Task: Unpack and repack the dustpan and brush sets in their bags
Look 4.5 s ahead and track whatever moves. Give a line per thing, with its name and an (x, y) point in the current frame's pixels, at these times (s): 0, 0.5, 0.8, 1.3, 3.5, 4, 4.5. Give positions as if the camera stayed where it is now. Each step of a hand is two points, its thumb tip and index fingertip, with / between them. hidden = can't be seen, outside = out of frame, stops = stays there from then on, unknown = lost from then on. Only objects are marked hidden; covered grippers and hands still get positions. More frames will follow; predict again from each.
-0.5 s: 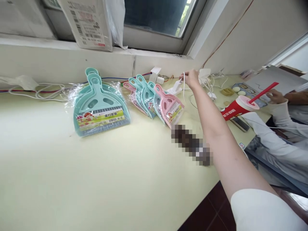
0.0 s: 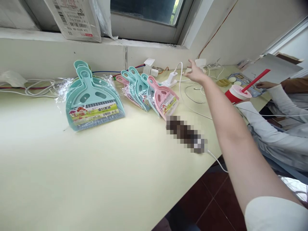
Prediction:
right hand: (187, 68)/(188, 62) (206, 155)/(222, 139) (201, 154)/(218, 142) (198, 149)/(196, 142) unknown

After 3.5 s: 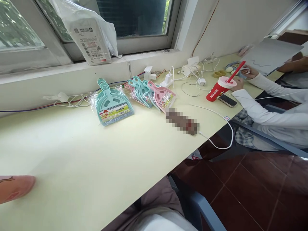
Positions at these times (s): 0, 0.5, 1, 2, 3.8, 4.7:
teal dustpan: (113, 107) (113, 107) (113, 107) (113, 107) (86, 129) (86, 120)
teal hand brush: (113, 105) (113, 105) (113, 105) (113, 105) (88, 128) (90, 119)
colorful paper label card: (115, 111) (115, 111) (115, 111) (115, 111) (93, 131) (102, 130)
clear plastic bag: (112, 106) (112, 106) (112, 106) (112, 106) (89, 141) (76, 154)

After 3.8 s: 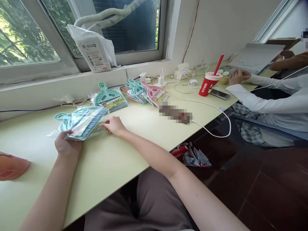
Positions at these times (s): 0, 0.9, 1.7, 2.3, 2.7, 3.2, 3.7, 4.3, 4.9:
teal dustpan: (83, 122) (85, 114) (101, 112) (114, 101) (112, 103) (94, 113) (79, 120) (93, 118) (102, 138)
teal hand brush: (85, 122) (88, 114) (102, 112) (115, 101) (113, 102) (96, 112) (82, 118) (116, 117) (136, 123)
colorful paper label card: (88, 122) (97, 120) (107, 115) (119, 105) (116, 107) (101, 115) (118, 123) hidden hidden
clear plastic bag: (81, 123) (75, 117) (75, 114) (59, 118) (50, 128) stops
left hand: (75, 130)/(74, 125) (85, 128)/(79, 119) (63, 128)/(68, 125) (57, 134)/(66, 131) (52, 135)/(73, 127) (83, 123)/(89, 121) (56, 132)/(62, 129) (64, 129)/(66, 124) (76, 136)/(76, 138)
right hand: (96, 124)/(103, 128) (97, 117)/(102, 115) (104, 114)/(109, 110) (119, 106)/(120, 103) (117, 107)/(119, 104) (102, 114)/(106, 112) (122, 110)/(121, 98) (99, 112)/(104, 114) (125, 121)/(129, 115)

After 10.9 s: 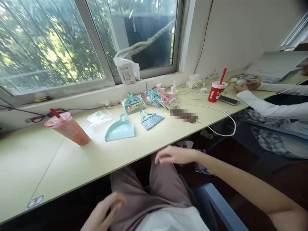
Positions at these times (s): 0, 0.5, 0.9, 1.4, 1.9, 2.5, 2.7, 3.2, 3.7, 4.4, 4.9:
teal dustpan: (120, 130) (120, 131) (116, 125) (123, 122) (130, 123) (137, 128) (134, 128) (127, 128) (119, 118) stops
teal hand brush: (150, 119) (145, 119) (146, 121) (137, 120) (135, 119) (136, 127) (133, 127) (127, 126) (120, 117) stops
colorful paper label card: hidden hidden hidden (146, 113) (146, 113) (146, 113) (146, 113) (146, 113) (141, 116) (141, 107) (135, 110)
left hand: (119, 189)/(123, 189) (118, 125)/(112, 120) (114, 120)/(109, 121) (123, 118)/(119, 116) (128, 118)/(126, 118) (130, 119)/(131, 121) (126, 119)/(129, 121) (119, 121)/(122, 123) (114, 119)/(114, 117) (119, 123)/(113, 119) (116, 118)/(115, 118)
right hand: (160, 159)/(155, 162) (142, 114)/(142, 113) (143, 115)/(142, 114) (136, 113)/(135, 110) (135, 112)/(134, 108) (134, 118)/(134, 119) (131, 118)/(132, 120) (125, 118)/(127, 119) (141, 117)/(139, 114) (139, 109)/(140, 110) (136, 110)/(136, 110)

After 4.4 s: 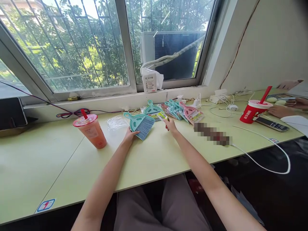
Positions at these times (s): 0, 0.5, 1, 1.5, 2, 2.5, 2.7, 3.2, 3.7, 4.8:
colorful paper label card: (163, 117) (157, 120) (157, 119) (152, 126) (151, 124) (151, 128) (150, 125) (150, 128) (151, 126) (150, 124)
right hand: (162, 119)/(162, 121) (160, 120)/(160, 121) (159, 120)/(160, 120) (156, 125)/(155, 125) (155, 125)/(154, 125) (154, 126)/(154, 128) (155, 124)/(154, 125) (152, 127)/(154, 130) (152, 125)/(154, 130) (152, 126)/(153, 124)

